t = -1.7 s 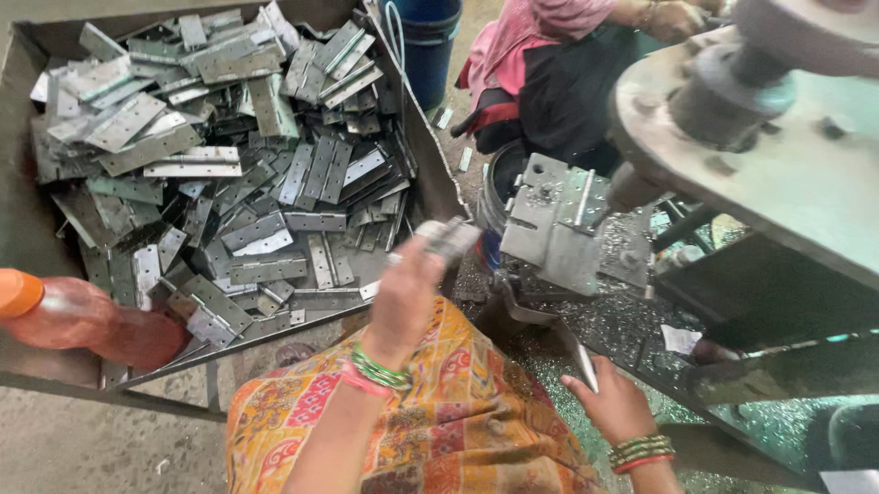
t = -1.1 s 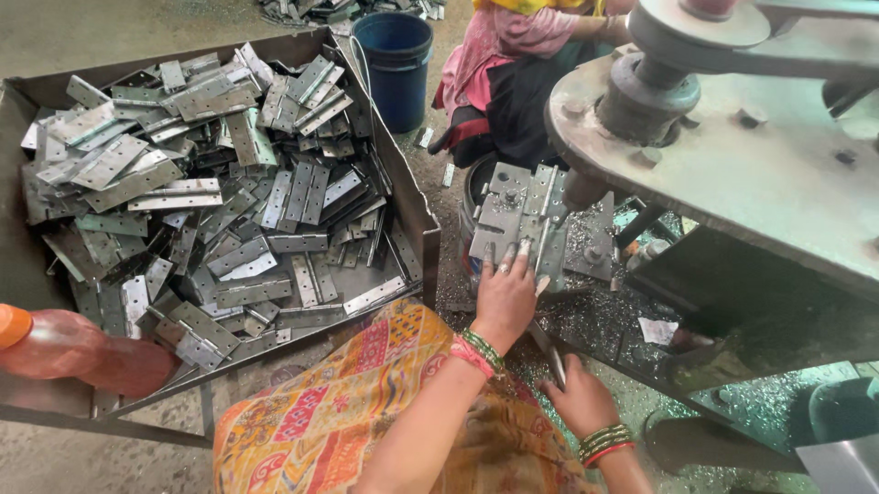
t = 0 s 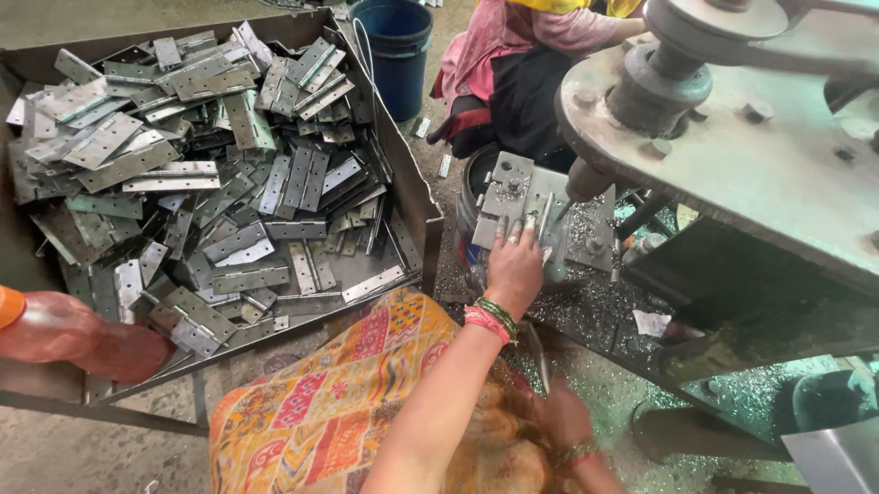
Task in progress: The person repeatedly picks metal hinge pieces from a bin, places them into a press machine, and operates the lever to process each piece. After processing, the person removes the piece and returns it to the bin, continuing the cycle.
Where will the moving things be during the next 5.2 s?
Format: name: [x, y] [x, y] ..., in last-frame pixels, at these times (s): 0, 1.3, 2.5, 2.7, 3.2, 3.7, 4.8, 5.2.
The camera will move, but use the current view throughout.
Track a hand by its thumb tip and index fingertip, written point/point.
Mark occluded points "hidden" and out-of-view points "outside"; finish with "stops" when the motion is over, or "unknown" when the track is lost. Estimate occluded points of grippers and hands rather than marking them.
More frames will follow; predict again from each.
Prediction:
steel hinge: [544, 220] [553, 196] [519, 249] [541, 248] [544, 245] [543, 240] [542, 222] [544, 227]
left hand: [536, 255]/[532, 245] [540, 223]/[539, 224] [529, 283]/[506, 253] [538, 286]/[530, 262] [539, 279]/[534, 255] [539, 271]/[533, 251] [537, 251]/[530, 240] [542, 256]/[535, 243]
right hand: [532, 389]/[555, 384] [535, 389]/[563, 386] [532, 376]/[565, 374] [533, 375]/[565, 376] [541, 372]/[569, 367] [537, 382]/[562, 369] [535, 374]/[565, 366] [540, 373]/[567, 366]

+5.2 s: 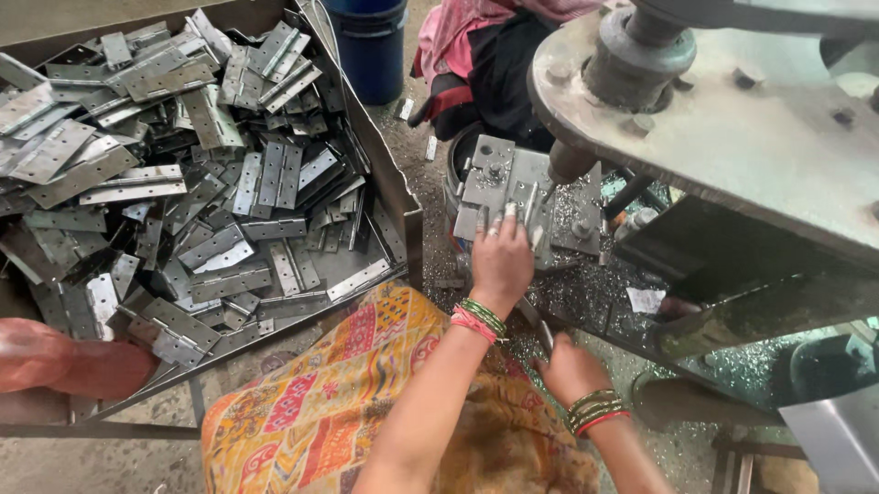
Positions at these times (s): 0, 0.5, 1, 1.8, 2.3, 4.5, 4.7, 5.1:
bent metal press lever: [537, 324] [537, 324] [535, 323] [523, 338] [530, 336] [560, 318] [542, 311] [540, 312]
steel hinge: [529, 213] [528, 214] [528, 208] [532, 193] [532, 180] stops
steel hinge: [280, 174] [280, 174] [280, 174] [280, 174] [280, 174] [264, 184] [324, 217] [508, 226]
left hand: [528, 243]/[520, 229] [520, 263]/[516, 247] [519, 252]/[517, 244] [525, 237]/[522, 228] [520, 221]/[519, 216] [316, 211]/[308, 196] [334, 231]/[323, 223] [513, 266]/[507, 228]
right hand: [534, 360]/[561, 351] [532, 363]/[561, 352] [530, 363]/[558, 354] [523, 379]/[543, 375] [525, 374]/[550, 372] [581, 336]/[595, 322] [567, 331]/[579, 315] [556, 329]/[567, 321]

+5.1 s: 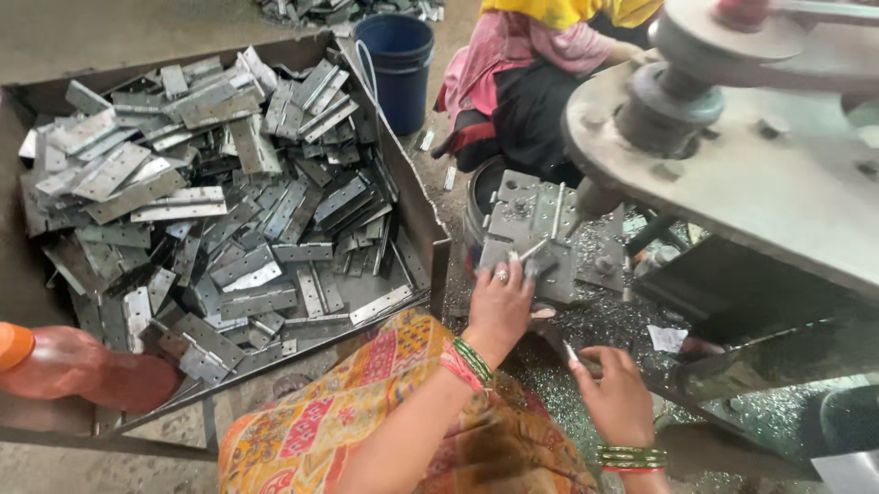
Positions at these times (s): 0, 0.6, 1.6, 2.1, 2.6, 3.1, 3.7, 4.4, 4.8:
bent metal press lever: [559, 342] [556, 350] [553, 351] [555, 347] [556, 351] [557, 350] [557, 349] [563, 346] [565, 365]
steel hinge: [533, 258] [552, 255] [548, 245] [551, 234] [553, 231] [555, 222] [555, 209] [552, 267] [570, 282]
left hand: [533, 295]/[528, 257] [547, 290]/[538, 263] [541, 273]/[536, 260] [545, 267]/[542, 251] [546, 266]/[542, 254] [543, 261]/[542, 251] [543, 245]/[540, 240] [544, 304]/[540, 288] [555, 295]/[552, 284]
right hand: [575, 360]/[585, 352] [555, 380]/[576, 364] [548, 395]/[576, 386] [550, 396]/[576, 390] [550, 393]/[576, 381] [552, 392]/[578, 390] [550, 393]/[577, 386] [580, 340]/[607, 327] [588, 356]/[620, 340]

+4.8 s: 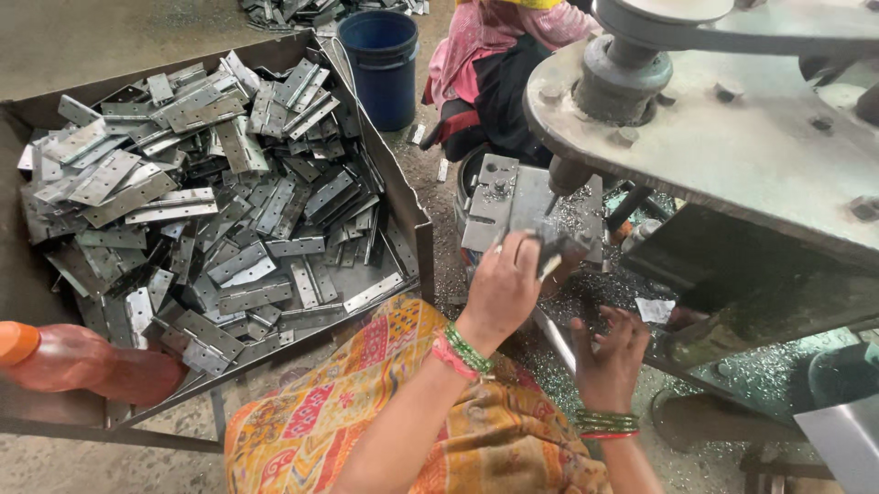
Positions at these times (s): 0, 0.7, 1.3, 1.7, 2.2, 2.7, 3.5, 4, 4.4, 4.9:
bent metal press lever: [552, 333] [552, 326] [551, 333] [541, 341] [542, 338] [536, 343] [561, 320] [549, 313] [549, 313] [538, 307]
steel hinge: [549, 250] [536, 240] [537, 233] [536, 227] [537, 210] [541, 200] [541, 183] stops
steel hinge: [277, 207] [277, 207] [277, 207] [277, 207] [277, 207] [277, 207] [277, 207] [277, 187] [276, 187] [427, 226]
left hand: [536, 264]/[534, 254] [540, 269]/[524, 243] [534, 263]/[527, 238] [529, 266]/[526, 246] [533, 250]/[527, 237] [535, 247]/[533, 232] [514, 248]/[504, 238] [312, 218]/[295, 200] [303, 214]/[299, 199] [428, 240]/[422, 222]
right hand: [573, 323]/[604, 306] [565, 325]/[595, 309] [544, 364]/[569, 356] [540, 380]/[561, 376] [536, 380]/[558, 375] [534, 389]/[553, 389] [574, 354]/[600, 345] unknown

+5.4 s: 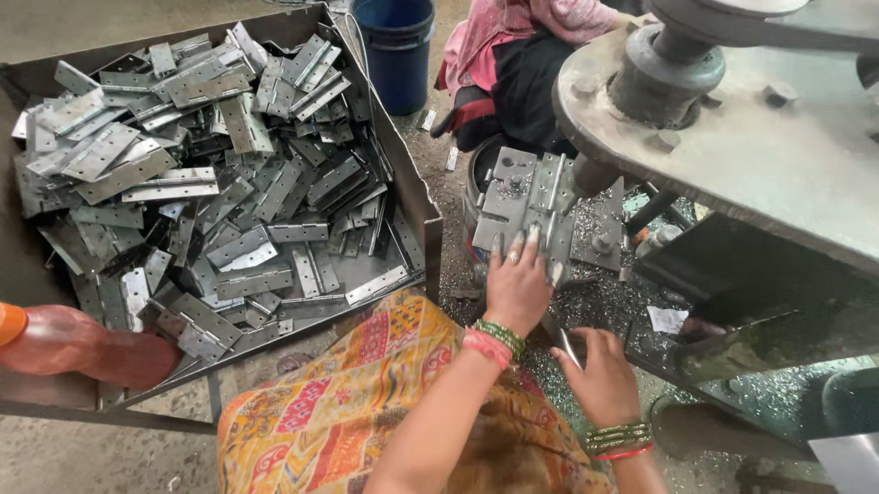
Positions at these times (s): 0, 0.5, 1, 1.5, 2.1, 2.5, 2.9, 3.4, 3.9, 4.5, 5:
steel hinge: [547, 242] [548, 234] [543, 225] [550, 217] [550, 192] [552, 196] [552, 274] [519, 234] [549, 235] [551, 219] [545, 218]
left hand: [547, 287]/[537, 261] [542, 270]/[537, 244] [543, 260]/[535, 239] [543, 252]/[539, 237] [542, 234]/[540, 228] [544, 230]/[540, 230] [540, 298]/[542, 282] [536, 250]/[532, 233] [547, 275]/[539, 254] [548, 256]/[543, 242] [541, 256]/[536, 241]
right hand: [558, 358]/[582, 339] [545, 380]/[575, 369] [548, 378]/[575, 363] [550, 378]/[577, 371] [552, 374]/[580, 369] [544, 378]/[566, 379] [584, 335]/[611, 323] [582, 337]/[609, 326] [554, 365]/[583, 356] [547, 377]/[576, 375] [542, 382]/[568, 377]

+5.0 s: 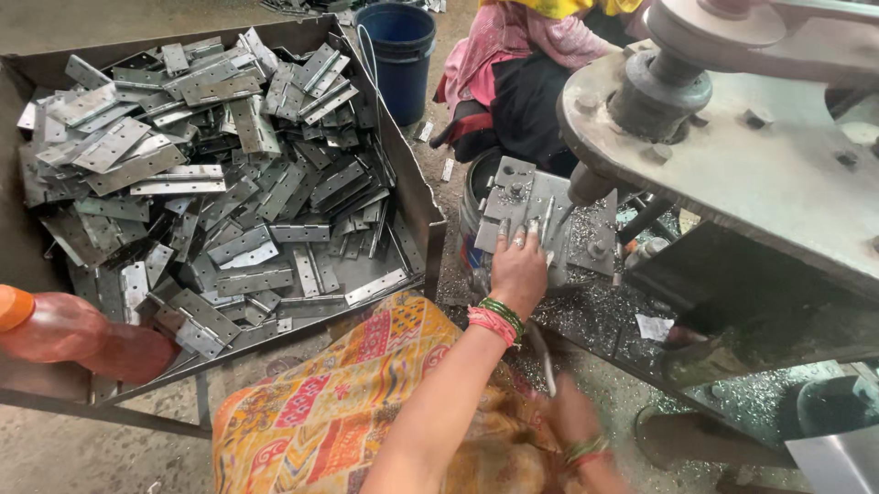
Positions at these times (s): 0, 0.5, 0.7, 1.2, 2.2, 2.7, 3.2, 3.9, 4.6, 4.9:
bent metal press lever: [541, 350] [549, 342] [540, 347] [542, 357] [588, 343] [562, 323] [553, 329] [545, 352] stops
steel hinge: [545, 224] [555, 204] [559, 204] [560, 198] [560, 191] [560, 191] [560, 191] [560, 187] [555, 189] hidden
steel hinge: [374, 229] [374, 229] [374, 229] [374, 229] [381, 215] [354, 233] [546, 257] [553, 239] [548, 240] [553, 217]
left hand: [540, 261]/[535, 246] [549, 242]/[547, 227] [548, 253]/[546, 241] [549, 236]/[545, 228] [377, 222]/[375, 220] [337, 248]/[324, 235] [517, 297]/[508, 259] [544, 278]/[539, 262] [541, 269]/[534, 258] [544, 252]/[538, 236]
right hand: [536, 386]/[561, 381] [538, 380]/[564, 377] [531, 392]/[553, 385] [535, 394]/[558, 392] [602, 364]/[624, 356] [578, 353]/[598, 333] [561, 351]/[580, 335] [538, 385]/[566, 372] [541, 384]/[565, 379] [538, 385]/[561, 380]

